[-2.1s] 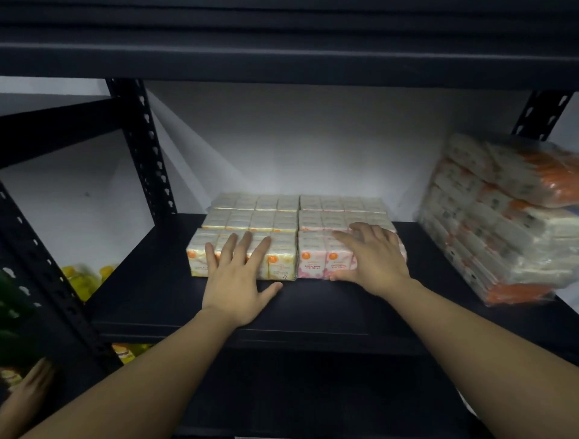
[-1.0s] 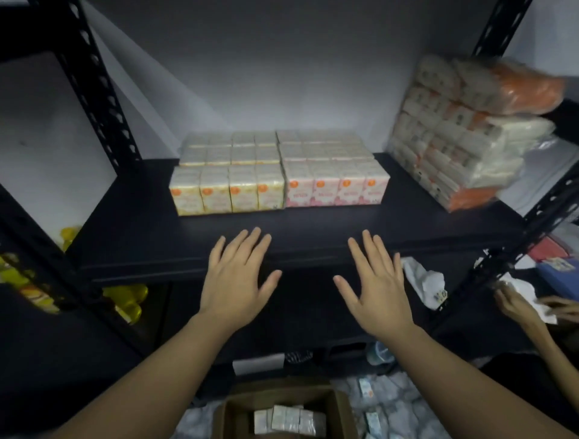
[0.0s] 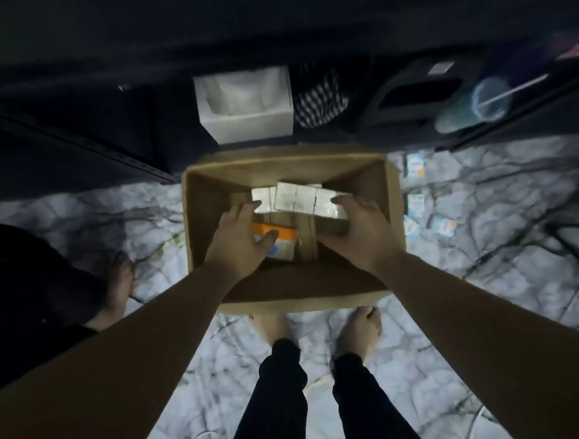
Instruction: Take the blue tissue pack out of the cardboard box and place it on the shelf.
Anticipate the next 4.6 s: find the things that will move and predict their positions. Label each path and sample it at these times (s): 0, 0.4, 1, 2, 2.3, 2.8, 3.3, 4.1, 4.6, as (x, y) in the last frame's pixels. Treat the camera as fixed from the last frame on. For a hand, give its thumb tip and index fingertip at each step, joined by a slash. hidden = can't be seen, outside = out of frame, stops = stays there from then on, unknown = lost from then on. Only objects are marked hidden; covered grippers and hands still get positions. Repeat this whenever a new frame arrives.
blue tissue multipack: (267, 199) (267, 199) (284, 210) hidden hidden hidden hidden hidden hidden
blue tissue multipack: (312, 200) (304, 202) (323, 221) hidden hidden hidden hidden hidden hidden
left hand: (275, 230)/(259, 208) (270, 217)/(262, 201) (287, 229)/(273, 207) unknown
right hand: (319, 238)/(331, 201) (299, 219)/(314, 193) (314, 230)/(332, 215) unknown

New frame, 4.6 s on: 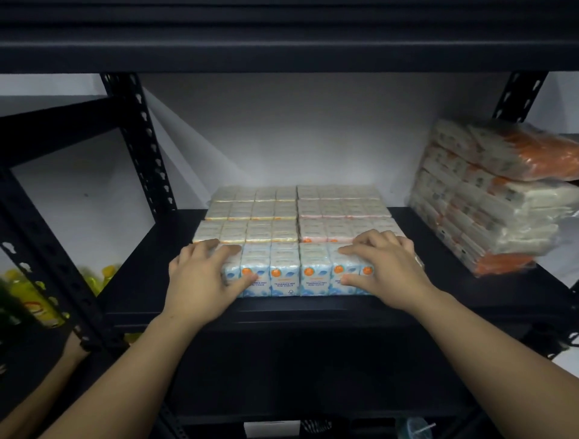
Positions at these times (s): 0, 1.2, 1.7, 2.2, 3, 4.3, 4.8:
blue tissue multipack: (246, 269) (246, 266) (248, 266) (271, 266) (277, 267) stops
blue tissue multipack: (360, 268) (359, 263) (359, 262) (383, 264) (389, 262) stops
pink tissue multipack: (351, 230) (351, 230) (352, 228) (372, 229) (381, 229) stops
yellow tissue multipack: (246, 231) (246, 231) (251, 230) (269, 230) (276, 231) stops
yellow tissue multipack: (252, 210) (252, 210) (252, 210) (252, 210) (252, 210) (275, 211) (277, 210)
pink tissue multipack: (344, 208) (344, 208) (344, 208) (344, 208) (344, 208) (364, 205) (365, 205)
yellow tissue multipack: (254, 194) (254, 194) (254, 194) (254, 194) (254, 194) (275, 192) (277, 193)
pink tissue multipack: (339, 192) (339, 192) (339, 192) (339, 192) (339, 192) (356, 189) (358, 188)
left hand: (257, 274)/(237, 245) (238, 282)/(220, 214) (242, 280)/(221, 221) (268, 276)/(240, 227) (264, 239)/(240, 215) (287, 207)/(251, 189) (290, 206)/(256, 187)
right hand: (339, 277)/(338, 247) (310, 290)/(327, 221) (313, 281)/(322, 222) (342, 282)/(337, 230) (330, 224)/(343, 205) (324, 223)/(342, 202) (323, 222)/(341, 202)

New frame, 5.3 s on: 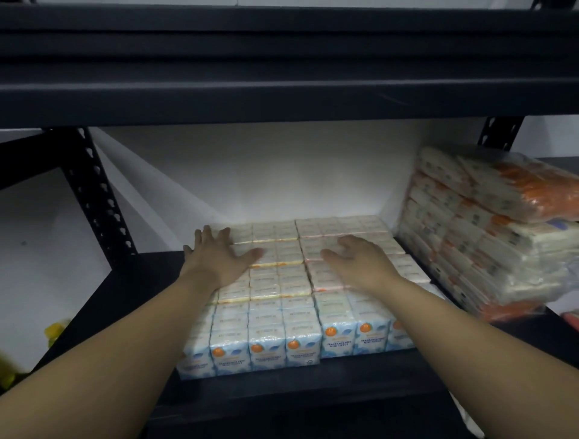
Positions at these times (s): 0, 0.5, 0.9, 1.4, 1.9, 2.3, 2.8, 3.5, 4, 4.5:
left hand: (264, 249)/(230, 228) (263, 248)/(237, 230) (264, 248)/(235, 232) (263, 248)/(236, 234) (263, 248)/(239, 234) (287, 263)/(268, 251) (287, 264)/(268, 254) (297, 288)/(284, 268) (302, 308)/(286, 266) (304, 330)/(297, 284)
right hand: (321, 248)/(336, 236) (330, 242)/(368, 217) (331, 245)/(367, 222) (333, 243)/(363, 223) (334, 239)/(361, 225) (322, 258)/(332, 241) (323, 262)/(327, 242) (321, 291)/(325, 266) (329, 299)/(331, 266) (322, 340)/(317, 282)

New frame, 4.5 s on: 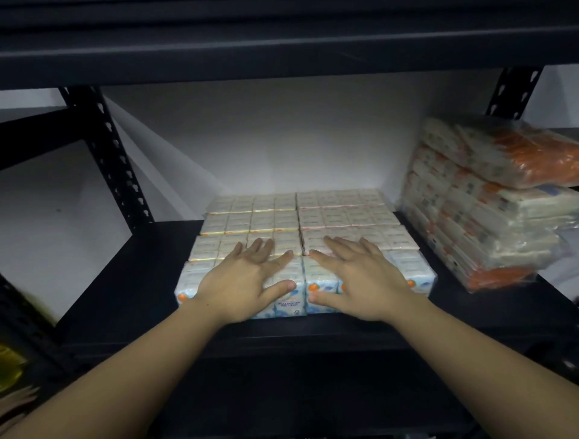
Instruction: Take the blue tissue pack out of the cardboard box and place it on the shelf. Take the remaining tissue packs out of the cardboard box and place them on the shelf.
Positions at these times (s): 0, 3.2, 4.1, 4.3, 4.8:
flat orange and white wipes pack: hidden hidden outside outside (148, 388)

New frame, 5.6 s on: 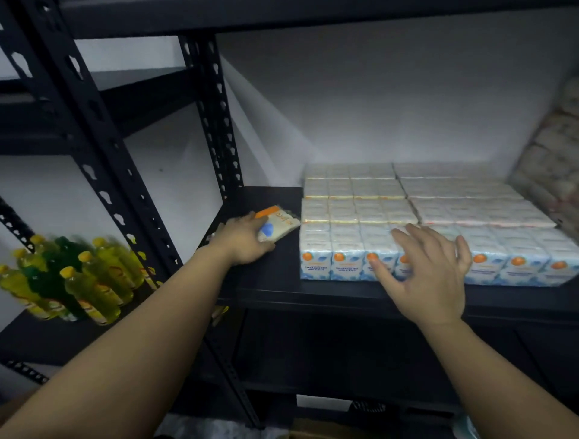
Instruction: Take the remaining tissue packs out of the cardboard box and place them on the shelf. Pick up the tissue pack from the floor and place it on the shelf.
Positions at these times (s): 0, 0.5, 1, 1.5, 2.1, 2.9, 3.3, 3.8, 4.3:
flat orange and white wipes pack: (269, 227) (261, 215) (262, 196) stops
left hand: (275, 244)/(266, 214) (276, 214)/(273, 197) (286, 197)/(274, 183) (289, 194)/(275, 181) (286, 187)/(272, 172) (500, 385)/(472, 326) outside/(482, 434) outside outside
right hand: (377, 258)/(397, 236) (375, 258)/(397, 236) (375, 259)/(397, 236) (376, 258)/(397, 236) (375, 257)/(396, 234) (527, 388)/(529, 339) outside outside outside

